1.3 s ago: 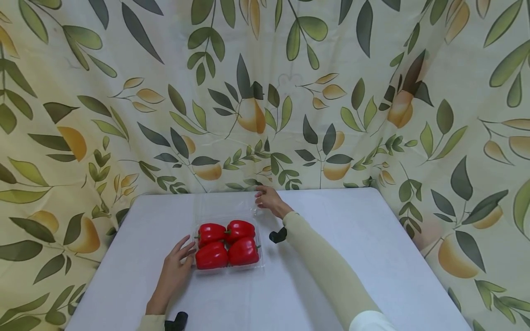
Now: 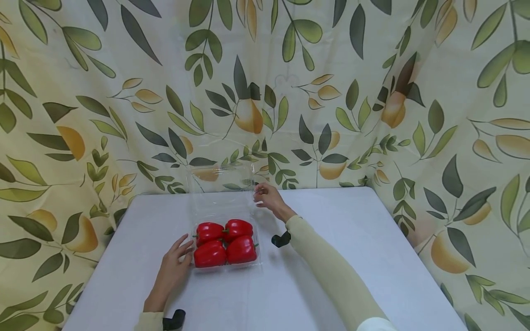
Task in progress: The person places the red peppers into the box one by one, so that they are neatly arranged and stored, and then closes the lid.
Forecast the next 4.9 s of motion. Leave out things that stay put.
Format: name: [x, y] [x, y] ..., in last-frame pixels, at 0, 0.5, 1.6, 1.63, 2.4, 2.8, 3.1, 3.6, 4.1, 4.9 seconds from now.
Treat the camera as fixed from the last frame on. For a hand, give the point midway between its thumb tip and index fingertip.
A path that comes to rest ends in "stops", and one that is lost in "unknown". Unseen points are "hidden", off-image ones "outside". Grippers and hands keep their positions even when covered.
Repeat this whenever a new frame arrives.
clear plastic clamshell box with hinged lid: [224, 219] [224, 219] [223, 225] [224, 225] [223, 225] [224, 227] [223, 228] [223, 229] [224, 230] [227, 227]
left hand: [202, 246] [192, 230] [189, 180] [189, 179] [190, 186] [191, 191] [190, 192] [190, 198] [191, 206] [198, 217]
right hand: [264, 194] [264, 197] [266, 201] [266, 201] [270, 198] [272, 191] [269, 195] [267, 198] [266, 203] [268, 211]

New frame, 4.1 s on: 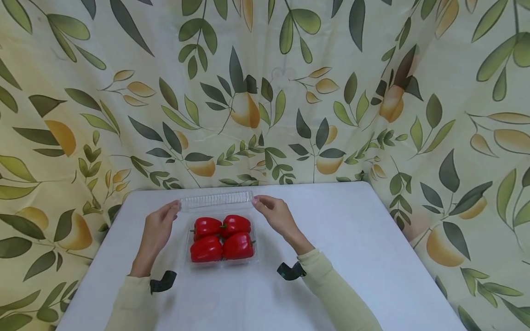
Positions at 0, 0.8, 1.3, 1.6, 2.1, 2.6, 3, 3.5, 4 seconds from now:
clear plastic clamshell box with hinged lid: [220, 227] [224, 223] [224, 220] stops
left hand: [187, 202] [195, 213] [200, 220] [202, 223] [202, 227] [202, 231] stops
right hand: [263, 199] [265, 207] [266, 212] [267, 215] [267, 219] [267, 224] stops

